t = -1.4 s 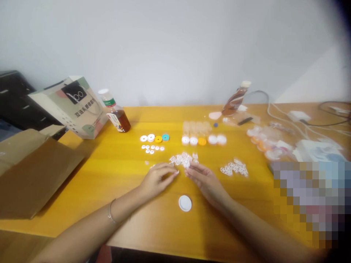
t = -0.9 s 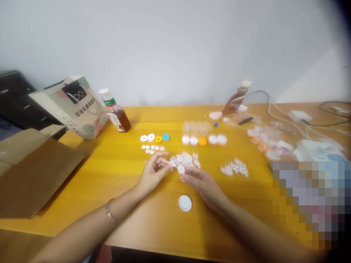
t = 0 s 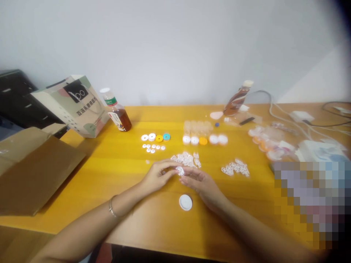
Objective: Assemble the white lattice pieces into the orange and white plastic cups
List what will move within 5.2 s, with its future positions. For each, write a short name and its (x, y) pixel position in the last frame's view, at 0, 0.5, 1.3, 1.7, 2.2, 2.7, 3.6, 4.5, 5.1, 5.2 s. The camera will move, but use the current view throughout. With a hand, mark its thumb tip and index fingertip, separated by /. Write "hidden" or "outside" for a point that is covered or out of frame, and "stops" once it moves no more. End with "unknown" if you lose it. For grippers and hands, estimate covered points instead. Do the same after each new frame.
white and orange round base: (185, 202) (185, 202) (182, 183) (181, 178) (182, 179) (182, 179) (186, 175) stops
clear plastic cup: hidden hidden hidden hidden hidden hidden (185, 127) (178, 151) (182, 164) (181, 163)
left hand: (178, 170)/(183, 166) (180, 172)/(183, 166) (176, 175)/(181, 171) (178, 176)/(185, 172) (180, 179)/(187, 176) (180, 179)/(187, 176) (189, 130)/(186, 124) (177, 151)/(179, 146) (182, 167)/(183, 158) (182, 167)/(184, 158)
right hand: (182, 179)/(180, 170) (183, 173)/(181, 173) (181, 188)/(182, 183) (180, 183)/(178, 177) (181, 182)/(180, 179) (181, 182)/(181, 180) (183, 180)/(182, 169) (183, 177)/(180, 167) (182, 178)/(179, 172) (183, 177)/(179, 172)

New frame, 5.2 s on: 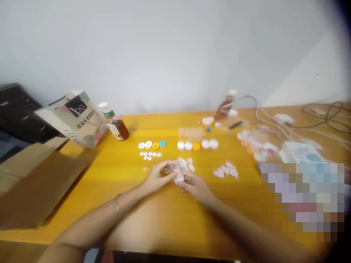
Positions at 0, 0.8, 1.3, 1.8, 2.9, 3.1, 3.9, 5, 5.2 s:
white and orange round base: (179, 178) (180, 180) (181, 179) (180, 180) (179, 181) (179, 184) (182, 181) (168, 175) (171, 169)
clear plastic cup: (175, 169) (177, 173) (179, 173) (179, 175) (179, 175) (179, 176) (179, 176) (168, 165) (169, 162)
left hand: (176, 173)/(178, 165) (179, 177)/(179, 166) (178, 177)/(182, 166) (178, 175)/(183, 167) (177, 177)/(180, 163) (175, 172)/(180, 170) (180, 175)/(182, 170) (166, 159)/(175, 153) (169, 161)/(172, 154)
right hand: (177, 183)/(174, 178) (177, 183)/(174, 176) (178, 183)/(176, 172) (178, 184)/(177, 182) (178, 184)/(177, 184) (179, 184)/(178, 187) (179, 184)/(178, 184) (172, 169)/(171, 173) (170, 171)/(170, 172)

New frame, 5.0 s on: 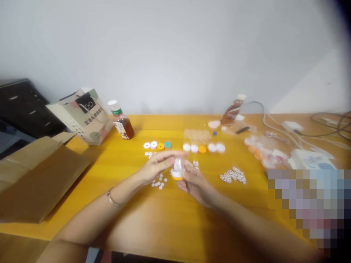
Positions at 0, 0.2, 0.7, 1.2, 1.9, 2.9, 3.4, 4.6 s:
white and orange round base: (178, 175) (181, 170) (180, 174) (184, 180) (185, 170) (188, 169) (187, 172) (180, 168)
clear plastic cup: (178, 165) (178, 163) (180, 165) (183, 169) (182, 162) (184, 161) (183, 166) (182, 161)
left hand: (176, 159)/(184, 154) (179, 162)/(181, 154) (179, 162)/(182, 153) (177, 164)/(188, 155) (184, 170)/(187, 165) (188, 172)/(188, 169) (186, 174)/(187, 169) (184, 175)/(179, 158)
right hand: (182, 170)/(180, 174) (180, 172)/(179, 173) (183, 169)/(182, 172) (191, 172)/(181, 177) (188, 159)/(182, 175) (192, 159)/(183, 167) (192, 161)/(184, 181) (179, 165)/(181, 161)

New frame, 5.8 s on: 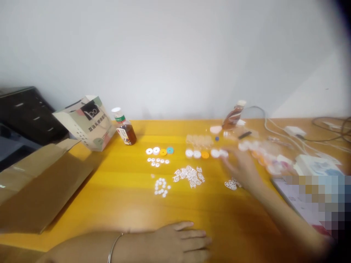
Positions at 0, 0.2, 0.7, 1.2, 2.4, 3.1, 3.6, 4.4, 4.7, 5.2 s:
large white disc with hole: (149, 151) (149, 151) (149, 151) (149, 151) (146, 149) (179, 197) stops
small white disc: hidden hidden hidden (157, 165) (179, 197) hidden hidden hidden hidden hidden
tiny pin: hidden hidden hidden hidden hidden hidden (152, 174) (172, 186) (179, 192) (180, 192)
left hand: outside/(210, 253) outside/(210, 255) (152, 166)/(155, 159) (158, 169)/(159, 167) (149, 152)/(148, 148) (171, 192)/(174, 178) (152, 175)/(153, 176) (171, 184)/(170, 187) (177, 192)/(177, 195) (178, 193)/(179, 193)
right hand: (215, 166)/(212, 158) (193, 207)/(183, 202) (188, 211)/(178, 204) (190, 207)/(180, 200) (190, 199)/(183, 195) (190, 199)/(182, 194) (190, 199)/(183, 195) (184, 192)/(181, 194) (179, 193)/(180, 195) (180, 193)/(182, 196)

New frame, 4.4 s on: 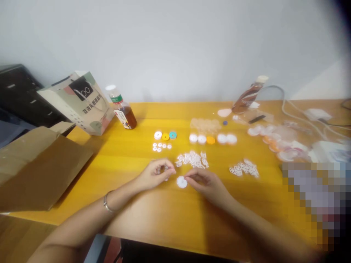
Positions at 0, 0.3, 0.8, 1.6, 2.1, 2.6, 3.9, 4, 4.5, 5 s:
tiny pin: (175, 172) (182, 177) (183, 178) (183, 179) hidden hidden hidden hidden hidden hidden
left hand: (174, 170)/(172, 173) (180, 177)/(179, 180) (181, 179)/(182, 178) (182, 181)/(183, 178) (181, 183)/(181, 182) (182, 183)/(181, 182) (179, 188)/(184, 181) (178, 187)/(184, 182) (183, 181)/(184, 179) (182, 179)/(184, 177)
right hand: (187, 178)/(185, 180) (183, 179)/(184, 181) (183, 178)/(185, 181) (184, 177)/(185, 181) (186, 188)/(183, 179) (187, 187)/(182, 181) (190, 185)/(181, 182) (192, 186)/(181, 182) (188, 186)/(181, 185) (186, 184)/(183, 177)

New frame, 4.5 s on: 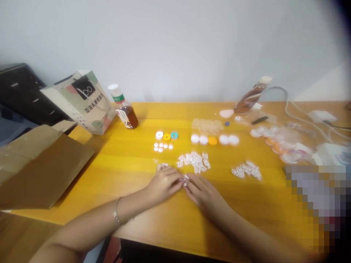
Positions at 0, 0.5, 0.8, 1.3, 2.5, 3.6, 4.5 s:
left hand: (184, 182)/(185, 180) (183, 180)/(186, 177) (183, 179)/(186, 177) (183, 180)/(185, 177) (170, 173)/(171, 174) (186, 173)/(184, 170) (169, 176)/(168, 179)
right hand: (189, 186)/(182, 186) (187, 184)/(185, 177) (185, 185)/(184, 176) (185, 184)/(184, 176) (188, 179)/(189, 171) (187, 183)/(183, 173) (188, 178)/(187, 168)

